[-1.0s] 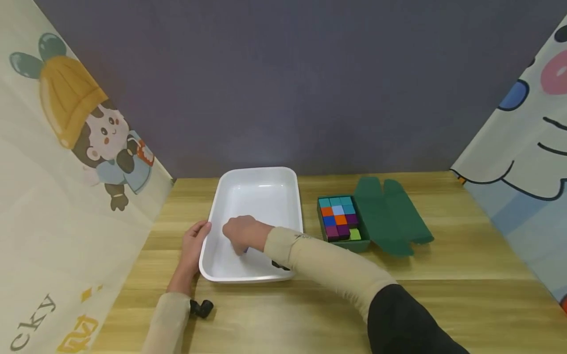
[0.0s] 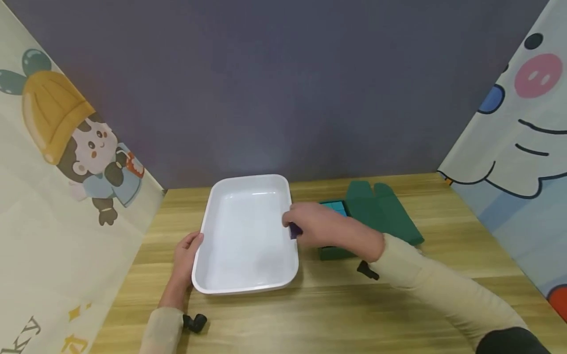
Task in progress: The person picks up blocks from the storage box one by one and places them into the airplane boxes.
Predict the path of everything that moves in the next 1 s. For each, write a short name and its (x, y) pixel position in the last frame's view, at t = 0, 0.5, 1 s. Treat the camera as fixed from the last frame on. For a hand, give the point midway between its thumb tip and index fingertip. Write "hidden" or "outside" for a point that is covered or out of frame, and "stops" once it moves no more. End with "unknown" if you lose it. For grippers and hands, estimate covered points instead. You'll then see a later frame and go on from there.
dark purple block: (295, 230) (345, 224) (350, 229)
right hand: (294, 234) (342, 228) (350, 233)

